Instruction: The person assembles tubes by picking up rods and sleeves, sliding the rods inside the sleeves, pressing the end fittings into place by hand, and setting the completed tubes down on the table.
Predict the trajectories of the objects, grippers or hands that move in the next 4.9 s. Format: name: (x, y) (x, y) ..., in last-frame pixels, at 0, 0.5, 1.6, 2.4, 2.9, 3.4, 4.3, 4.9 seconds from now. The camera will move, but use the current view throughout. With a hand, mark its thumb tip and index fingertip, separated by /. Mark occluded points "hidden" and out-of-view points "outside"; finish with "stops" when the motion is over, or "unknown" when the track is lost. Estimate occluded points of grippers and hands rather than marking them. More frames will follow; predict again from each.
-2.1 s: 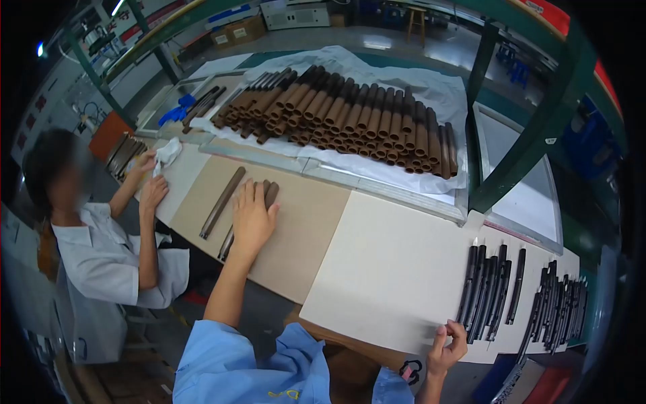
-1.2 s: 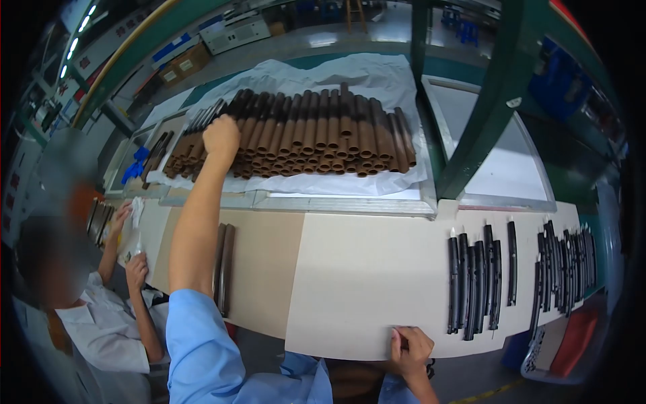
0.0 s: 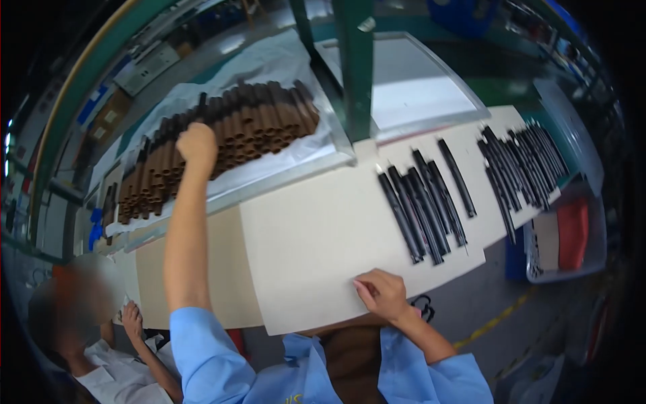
brown tube sleeve: (200, 119) (244, 178) (232, 195) (168, 196) (155, 187) (149, 193) (152, 200) (141, 189)
black rod with white tip: (457, 178) (458, 178) (265, 190) (276, 169) (278, 188) (279, 197) (267, 222) (270, 216)
left hand: (202, 131)/(198, 134) (256, 201)/(263, 184) (253, 189)/(255, 176) (155, 193)/(161, 183) (138, 183)/(145, 177) (130, 187)/(142, 182) (139, 187)/(142, 181) (123, 181)/(141, 174)
right hand: (358, 284)/(361, 283) (463, 208)/(474, 201) (297, 213)/(301, 196) (327, 217)/(333, 197) (326, 228)/(332, 205) (324, 232)/(330, 209) (318, 262)/(325, 241) (317, 267)/(325, 249)

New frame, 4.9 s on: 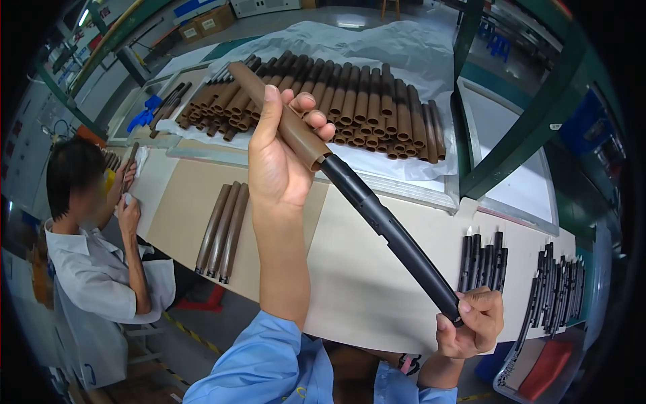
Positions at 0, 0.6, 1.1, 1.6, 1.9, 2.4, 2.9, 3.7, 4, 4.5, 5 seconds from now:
brown tube sleeve: (280, 115) (307, 108) (427, 129) (442, 162) (450, 170) (451, 197) (455, 197) (440, 170) (402, 131) (383, 146) (391, 157)
black rod with white tip: (390, 230) (398, 226) (433, 216) hidden hidden hidden hidden hidden (432, 205) (405, 176) (408, 176)
left hand: (261, 89)/(289, 96) (303, 89)/(331, 93) (462, 170)/(450, 160) (469, 193)/(462, 186) (472, 199)/(458, 188) (467, 208)/(460, 211) (471, 211)/(458, 199) (462, 196)/(456, 187) (413, 124)/(424, 138) (377, 118)/(390, 127) (383, 124)/(388, 136)
right hand: (434, 313)/(460, 306) (428, 308)/(454, 302) (419, 215)/(439, 211) (425, 217)/(436, 213) (425, 218)/(434, 215) (427, 218)/(438, 214) (427, 217)/(437, 217) (428, 216)/(442, 224) (420, 208)/(445, 201) (399, 189)/(421, 171) (404, 188)/(424, 174)

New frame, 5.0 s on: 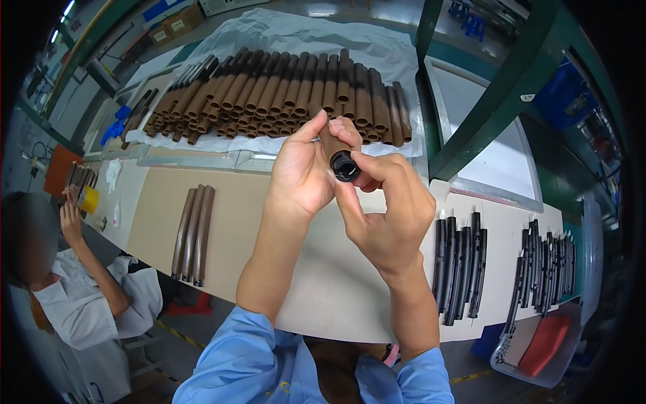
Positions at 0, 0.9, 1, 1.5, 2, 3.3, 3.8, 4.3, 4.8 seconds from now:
brown tube sleeve: (334, 146) (332, 144) (332, 143) (329, 145) (287, 195) hidden hidden hidden (200, 232)
black rod with white tip: (345, 167) (345, 168) (345, 168) (336, 166) (279, 275) hidden hidden hidden hidden
brown tube sleeve: hidden hidden hidden hidden hidden (257, 70) (277, 76) (282, 117) (327, 180)
left hand: (323, 112)/(328, 124) (321, 110)/(329, 123) (322, 110)/(330, 123) (316, 107)/(321, 121) (296, 217)/(298, 218) (278, 84)/(264, 77) (281, 84)/(276, 78) (270, 123)/(284, 127) (353, 186)/(361, 184)
right hand: (344, 179)/(360, 162) (342, 176)/(360, 164) (343, 177)/(359, 164) (337, 185)/(386, 148) (391, 244)/(408, 219) (385, 308)/(389, 309) (388, 314)/(393, 316) (427, 319)/(431, 320) (439, 314)/(451, 308)

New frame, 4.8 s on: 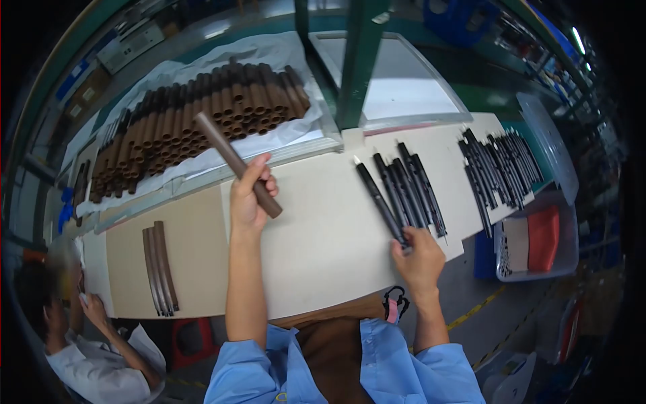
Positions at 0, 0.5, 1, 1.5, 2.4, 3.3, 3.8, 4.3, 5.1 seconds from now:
brown tube sleeve: (238, 165) (219, 169) (218, 176) (217, 178) (168, 184) (166, 195) (175, 193) (173, 187) (221, 156)
black rod with white tip: (382, 204) (245, 151) (242, 165) (235, 167) (277, 179) (271, 211) (271, 210) (270, 209) (298, 202)
left hand: (260, 160)/(269, 157) (236, 161)/(248, 147) (239, 166)/(243, 151) (241, 167)/(238, 154) (146, 184)/(157, 171) (146, 185)/(163, 185) (157, 187)/(171, 178) (155, 180)/(173, 173) (264, 168)/(255, 159)
right hand: (401, 243)/(409, 232) (281, 187)/(291, 182) (282, 202)/(290, 177) (282, 200)/(289, 181) (335, 215)/(341, 191) (333, 225)/(336, 203) (330, 225)/(331, 207) (326, 224)/(325, 206) (289, 208)/(296, 195)

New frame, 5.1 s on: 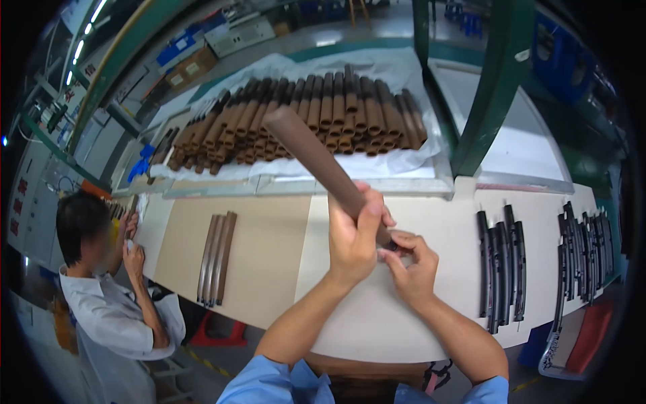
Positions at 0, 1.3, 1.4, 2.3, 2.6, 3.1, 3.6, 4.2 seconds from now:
brown tube sleeve: (325, 172) (399, 218) (397, 218) (363, 208) (371, 216) (387, 220) stops
black rod with white tip: (391, 243) hidden hidden (390, 247) (390, 251) (407, 247) (406, 254) (407, 256)
left hand: (374, 203)/(365, 188) (411, 229)/(401, 223) (411, 229)/(402, 224) (348, 185)/(369, 192) (356, 191)/(380, 202) (375, 196)/(397, 213) stops
right hand: (382, 251)/(394, 239) (390, 246)/(387, 244) (391, 246)/(388, 244) (382, 263)/(404, 240) (383, 269)/(406, 249) (396, 261)/(420, 241) (395, 270)/(418, 253) (396, 268)/(420, 256)

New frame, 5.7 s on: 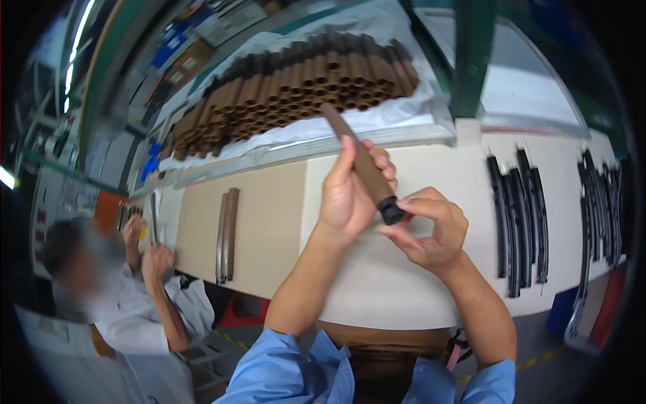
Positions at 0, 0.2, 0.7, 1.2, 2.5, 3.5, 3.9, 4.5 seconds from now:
brown tube sleeve: (231, 233) (231, 233) (224, 226) (202, 210) (200, 221) stops
brown tube sleeve: (358, 159) (309, 174) (225, 228) (203, 208) (207, 220) stops
black rod with white tip: (391, 210) (329, 256) hidden hidden hidden hidden hidden hidden
brown tube sleeve: hidden hidden hidden hidden (244, 133) (318, 159) (283, 167) (289, 165)
black rod with white tip: (499, 214) (499, 214) (499, 214) (499, 214) (498, 211) (368, 157) (322, 155) (325, 150)
brown tube with black end fitting: (223, 237) (223, 237) (217, 231) (195, 213) (194, 223) stops
left hand: (342, 138)/(372, 145) (316, 172)/(336, 179) (235, 239)/(207, 229) (209, 221)/(190, 214) (261, 133)/(271, 131) (346, 162)/(356, 145) (294, 152)/(307, 136) (314, 155)/(319, 137)
right hand: (377, 232)/(403, 200) (387, 238)/(406, 183) (386, 211)/(386, 190) (379, 209)/(382, 194) (499, 258)/(513, 243) (387, 226)/(392, 200) (366, 211)/(377, 181) (372, 211)/(382, 190)

